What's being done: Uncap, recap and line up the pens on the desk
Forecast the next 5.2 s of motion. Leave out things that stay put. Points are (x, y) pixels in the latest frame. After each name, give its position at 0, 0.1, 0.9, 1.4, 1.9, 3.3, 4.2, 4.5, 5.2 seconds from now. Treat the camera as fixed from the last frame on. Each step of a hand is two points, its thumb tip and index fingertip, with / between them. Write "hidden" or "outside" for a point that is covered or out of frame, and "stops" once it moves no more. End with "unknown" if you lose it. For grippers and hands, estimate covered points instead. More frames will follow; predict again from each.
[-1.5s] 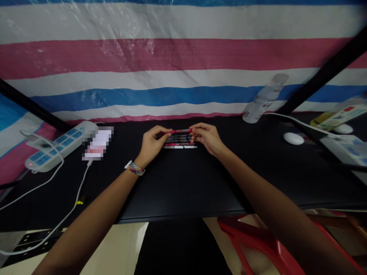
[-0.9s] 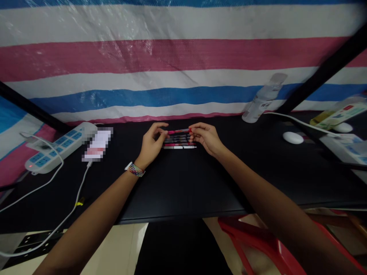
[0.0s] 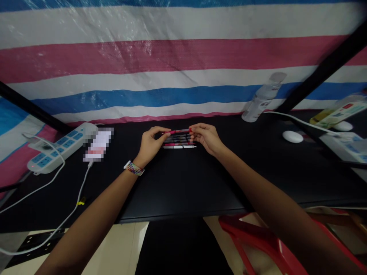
red pen: (180, 131) (181, 133) (180, 129) (182, 128) (179, 126) (179, 126) (174, 134) stops
right hand: (190, 128)/(190, 129) (190, 128)/(191, 129) (196, 124)/(187, 125) (197, 122)/(186, 121) (194, 121)/(186, 121) (194, 120)/(185, 119) (185, 136)/(181, 135) (184, 138)/(179, 136) (186, 132)/(181, 127)

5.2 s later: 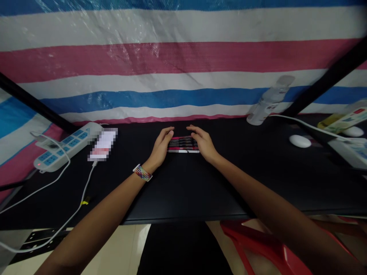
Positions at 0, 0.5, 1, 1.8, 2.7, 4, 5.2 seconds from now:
white pen: (183, 151) (184, 153) (183, 154) (179, 156) (184, 139) (182, 130) (192, 127)
left hand: (172, 130)/(175, 128) (172, 131)/(177, 132) (171, 132)/(175, 133) (170, 133)/(174, 132) (179, 137)/(182, 138) (170, 128)/(171, 131) (166, 129)/(164, 127)
right hand: (190, 133)/(185, 128) (190, 136)/(184, 132) (189, 139)/(184, 139) (180, 155)/(176, 158) (186, 138)/(185, 140) (194, 127)/(194, 127) (201, 119)/(201, 124)

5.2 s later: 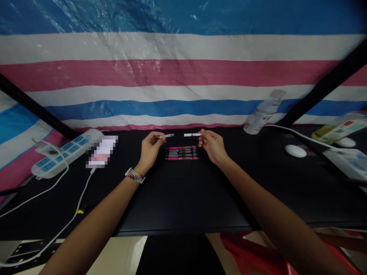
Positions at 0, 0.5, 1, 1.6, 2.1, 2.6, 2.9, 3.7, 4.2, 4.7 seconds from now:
white pen: (190, 135) (195, 135) (188, 138) (183, 140) stops
left hand: (165, 137)/(163, 135) (166, 138)/(165, 136) (169, 140)/(168, 139) (172, 140)/(171, 139) (173, 143)/(172, 134) (172, 142)/(174, 140) stops
right hand: (199, 129)/(199, 133) (204, 124)/(206, 134) (198, 128)/(201, 137) (193, 131)/(196, 140) (193, 131)/(195, 140) (193, 132)/(195, 139) (194, 131)/(194, 137) (199, 134)/(190, 131) (198, 134)/(188, 131) (198, 135)/(192, 130)

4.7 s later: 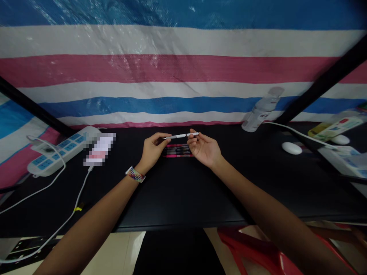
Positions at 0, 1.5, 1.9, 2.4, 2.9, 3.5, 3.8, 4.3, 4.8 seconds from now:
white pen: (181, 136) (182, 136) (182, 136) (183, 136) (182, 136) (183, 136) (181, 136) (179, 142) (179, 143)
right hand: (197, 133)/(191, 128) (199, 132)/(194, 127) (199, 133)/(194, 127) (200, 133)/(194, 127) (198, 133)/(194, 130) (200, 129)/(192, 129) (191, 133)/(190, 132) (190, 141)/(186, 140) (189, 143)/(185, 142)

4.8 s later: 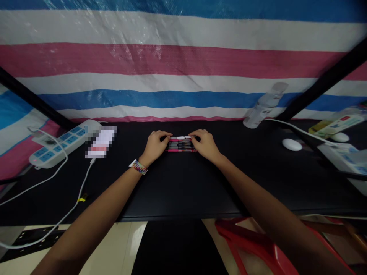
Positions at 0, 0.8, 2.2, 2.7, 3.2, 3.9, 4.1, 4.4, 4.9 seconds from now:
red pen: (182, 150) (181, 153) (178, 161) (181, 147) (183, 137) (181, 133) (180, 133) (181, 132) (182, 135)
left hand: (169, 137)/(173, 135) (168, 129)/(172, 127) (166, 129)/(171, 132) (172, 131)/(177, 136) (180, 138)/(178, 129) (171, 133)/(173, 132) (171, 132)/(172, 132) (173, 133)/(174, 132) (175, 137)/(179, 137)
right hand: (191, 138)/(186, 137) (190, 137)/(184, 131) (176, 163)/(177, 161) (183, 148)/(182, 150) (186, 139)/(183, 138) (190, 132)/(190, 131) stops

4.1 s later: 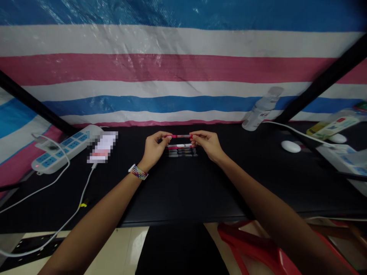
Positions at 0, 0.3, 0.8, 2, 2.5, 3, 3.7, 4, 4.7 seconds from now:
left hand: (171, 136)/(173, 136) (174, 137)/(174, 136) (176, 141)/(179, 141) (171, 135)/(170, 139) (169, 132)/(167, 140) (165, 133)/(165, 130) (165, 134)/(164, 130) (165, 134)/(164, 130) (173, 137)/(172, 135)
right hand: (190, 136)/(190, 135) (191, 136)/(190, 135) (191, 136)/(189, 134) (192, 134)/(191, 133) (193, 133)/(193, 132) (201, 131)/(199, 130) (201, 132)/(199, 130) (201, 132)/(200, 131) (194, 135)/(194, 134)

